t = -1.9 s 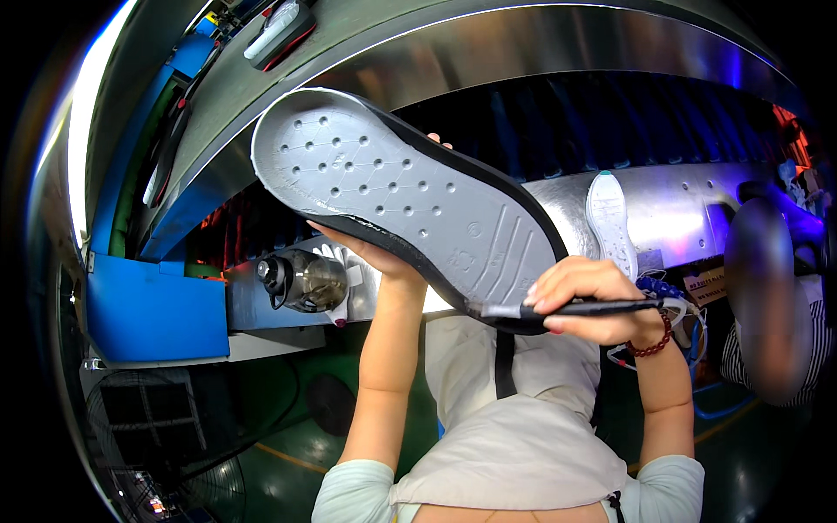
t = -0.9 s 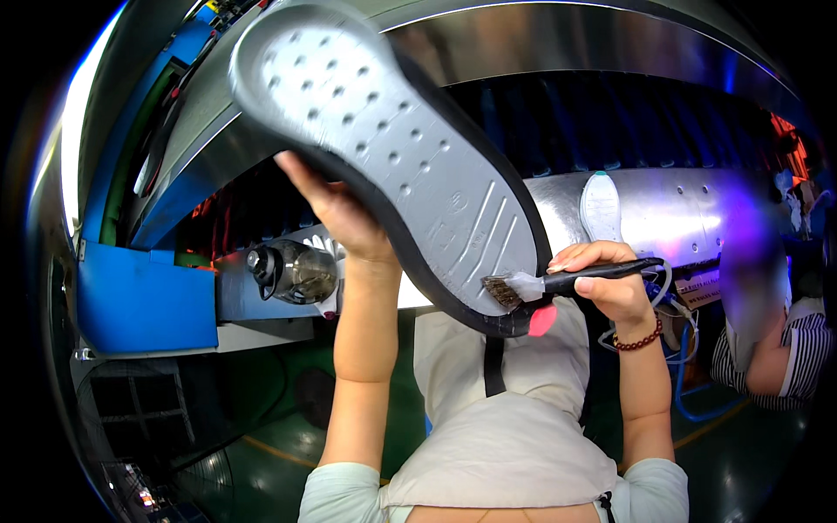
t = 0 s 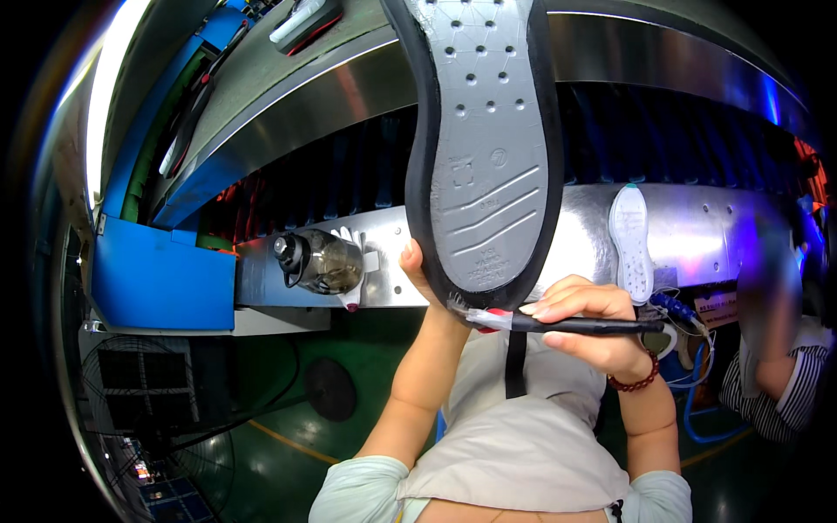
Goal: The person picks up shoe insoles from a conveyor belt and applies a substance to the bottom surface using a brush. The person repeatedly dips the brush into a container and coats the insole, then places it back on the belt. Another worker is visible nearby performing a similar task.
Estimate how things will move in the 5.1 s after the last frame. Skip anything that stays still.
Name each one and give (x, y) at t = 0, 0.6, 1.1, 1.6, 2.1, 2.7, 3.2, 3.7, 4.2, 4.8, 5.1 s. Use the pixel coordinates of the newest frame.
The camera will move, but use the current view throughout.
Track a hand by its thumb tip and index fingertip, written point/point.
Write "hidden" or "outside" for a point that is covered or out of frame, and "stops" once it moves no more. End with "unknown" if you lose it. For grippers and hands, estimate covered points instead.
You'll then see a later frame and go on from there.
gray and black shoe sole with red tip: (484, 131) (508, 139) (535, 138) (588, 225) (582, 257) (550, 260) (523, 257) (535, 250) (532, 234) (539, 237) (527, 219)
black-handled glue brush with tube: (556, 323) (566, 306) (563, 333) (605, 321) (645, 316) (646, 329) (587, 251) (584, 212) (553, 277) (575, 296) (594, 293)
left hand: (398, 248)/(451, 192) (400, 237)/(457, 171) (405, 212)/(471, 174) (490, 233)/(535, 243) (478, 262)/(513, 271) (417, 261)/(453, 254) (497, 234)/(531, 244) (481, 212)/(554, 218) (478, 220)/(535, 213) (459, 215)/(529, 198) (446, 206)/(519, 187)
right hand: (551, 335)/(545, 317) (557, 320)/(549, 303) (560, 356)/(548, 338) (592, 335)/(579, 328) (629, 332)/(613, 326) (632, 348)/(620, 335) (581, 261)/(576, 240) (577, 214)/(576, 199) (539, 270)/(543, 256) (555, 302)/(544, 278) (570, 304)/(561, 284)

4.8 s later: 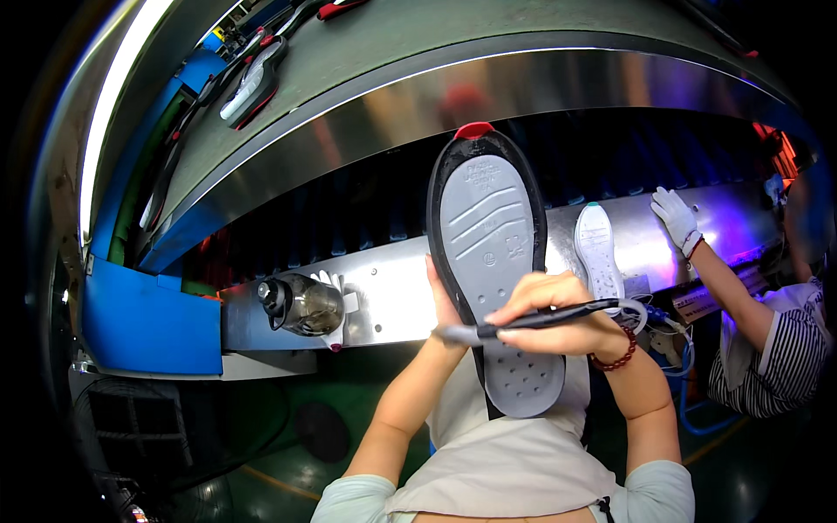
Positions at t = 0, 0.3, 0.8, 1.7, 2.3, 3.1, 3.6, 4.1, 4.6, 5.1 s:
gray and black shoe sole with red tip: (497, 268) (483, 252) (443, 219) (416, 209) (418, 204) (536, 210) (538, 261) (519, 279) hidden hidden
black-handled glue brush with tube: (530, 320) (547, 315) (551, 303) (574, 325) (571, 328) (556, 325) (580, 339) (588, 331) (604, 311) (626, 300)
left hand: (419, 256)/(485, 232) (406, 250)/(474, 222) (362, 239)/(423, 185) (334, 227)/(403, 159) (323, 224)/(374, 163) (460, 256)/(508, 249) (491, 263)/(517, 269) (469, 270)/(492, 281) unknown
right hand: (512, 328)/(499, 308) (525, 329)/(514, 311) (538, 318)/(530, 299) (563, 344)/(556, 329) (570, 347)/(560, 333) (545, 343)/(535, 330) (571, 349)/(555, 346) (588, 333)/(571, 337) (599, 321)/(587, 318) (618, 314)/(608, 306)

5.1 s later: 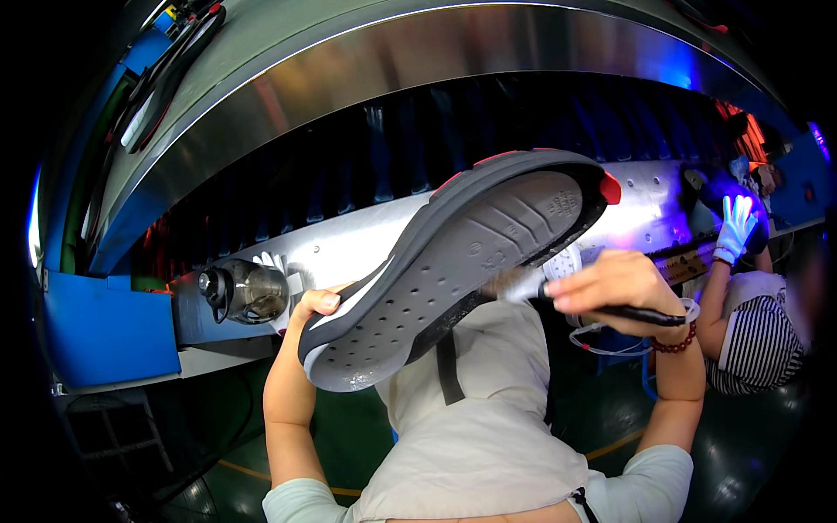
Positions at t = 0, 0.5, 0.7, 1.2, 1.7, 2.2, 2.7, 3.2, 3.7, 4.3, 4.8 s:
gray and black shoe sole with red tip: hidden hidden hidden hidden (546, 41) outside stops
black-handled glue brush with tube: (586, 301) (599, 290) (526, 295) (516, 281) (615, 246) (599, 253) (570, 252) (569, 258) stops
right hand: (576, 315)/(565, 308) (587, 307)/(574, 295) (516, 312)/(502, 290) (492, 283)/(486, 266) (620, 249)/(619, 243) (606, 256)/(605, 251) (574, 249)/(574, 243) (570, 253)/(569, 249) (572, 253)/(572, 249) (582, 259)/(582, 253) (581, 258)/(580, 252)

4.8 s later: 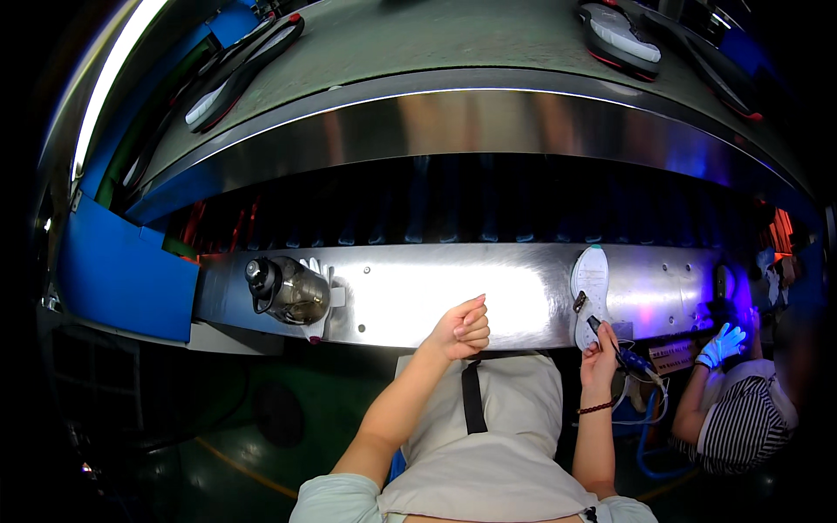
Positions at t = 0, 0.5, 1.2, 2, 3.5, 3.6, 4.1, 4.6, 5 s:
black-handled glue brush with tube: (598, 328) (603, 328) (627, 324) (617, 313) (620, 320) (642, 326) stops
gray and black shoe sole with red tip: (709, 65) (709, 65) (709, 65) (709, 65) (709, 65) (709, 65) (698, 65) (707, 71) (730, 219)
left hand: (478, 293)/(462, 320) (439, 304)/(467, 309) (439, 306)/(464, 307) (439, 306)/(465, 306) (463, 279)/(470, 277) (478, 236)/(482, 224) (525, 109)/(526, 82) (527, 109)/(530, 80) (573, 183)/(554, 120)
right hand: (603, 327)/(603, 321) (601, 329)/(601, 323) (610, 330)/(609, 326) (611, 334)/(589, 320) (600, 331)/(588, 321) (618, 310)/(606, 303) (742, 121)/(744, 105) (720, 116)/(720, 108) (639, 356)/(641, 348)

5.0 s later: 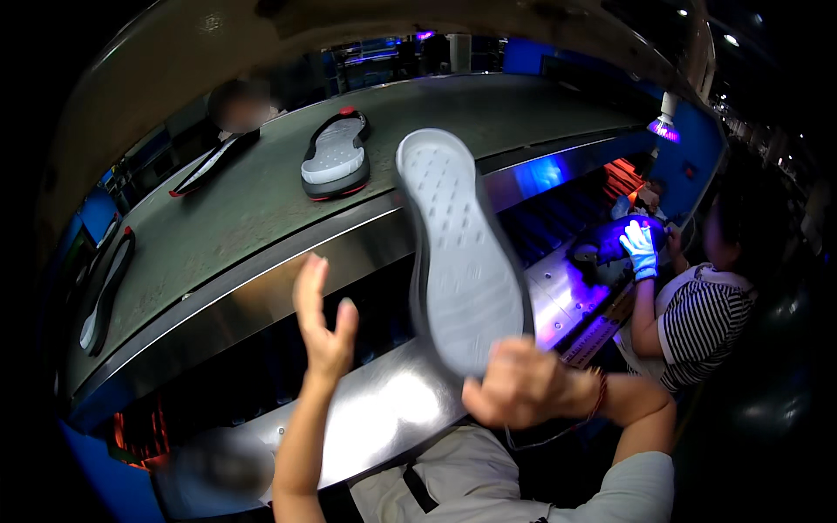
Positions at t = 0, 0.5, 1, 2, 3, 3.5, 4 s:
black-handled glue brush with tube: (466, 374) (466, 374) (478, 389) (404, 406) (375, 452) (382, 435) (391, 430)
gray and black shoe sole with red tip: (460, 261) (361, 375) (342, 434) (363, 419) (362, 417) (384, 426) (345, 416)
left hand: (357, 304)/(324, 262) (375, 450)/(354, 398) (285, 437)/(314, 399) (314, 419)/(352, 386) (315, 414)/(353, 382) (314, 420)/(349, 379) (282, 427)/(325, 366)
right hand: (480, 395)/(475, 390) (495, 428)/(493, 420) (517, 404)/(506, 411) (439, 393)/(428, 382) (393, 435)/(389, 426) (395, 428)/(380, 417) (409, 424)/(397, 411)

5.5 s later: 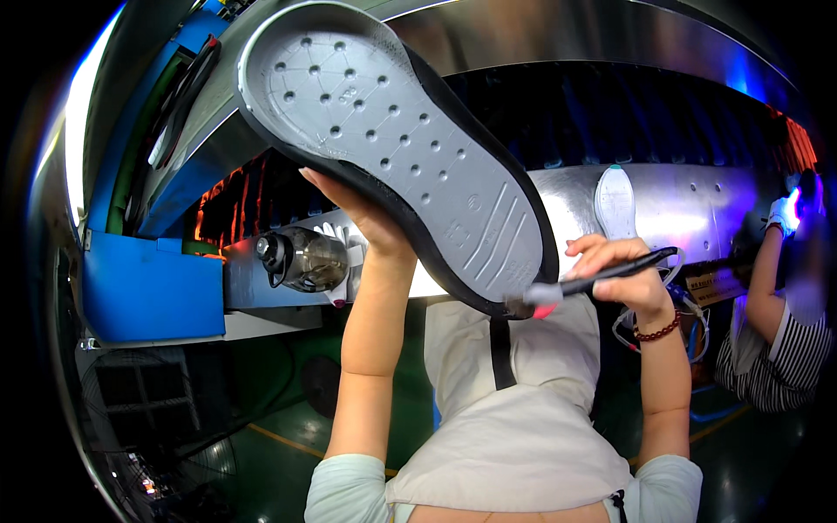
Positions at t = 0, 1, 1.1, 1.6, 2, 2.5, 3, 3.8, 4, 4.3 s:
black-handled glue brush with tube: (595, 278) (537, 315) (544, 306) (543, 310) (573, 318) (601, 313) (630, 288) (567, 229) (568, 200) (538, 218)
gray and black shoe sole with red tip: (403, 160) (479, 124) (495, 135) (530, 139) (560, 206) (555, 255) (522, 249) (511, 239) (518, 236) (526, 236)
left hand: (296, 177)/(355, 112) (369, 237)/(427, 178) (368, 231)/(436, 175) (398, 190)/(459, 164) (452, 199)/(512, 195) (466, 237)/(514, 236) (428, 240)/(476, 229) (484, 205)/(525, 207) (473, 208)/(523, 209) (465, 206)/(523, 205)
right hand: (589, 302)/(577, 286) (537, 333)/(529, 314) (544, 326)/(535, 305) (538, 329)/(529, 311) (559, 335)/(546, 322) (592, 325)/(577, 317) (613, 296)/(600, 286) (562, 231)/(558, 217) (562, 201)/(560, 189) (528, 216)/(530, 202)

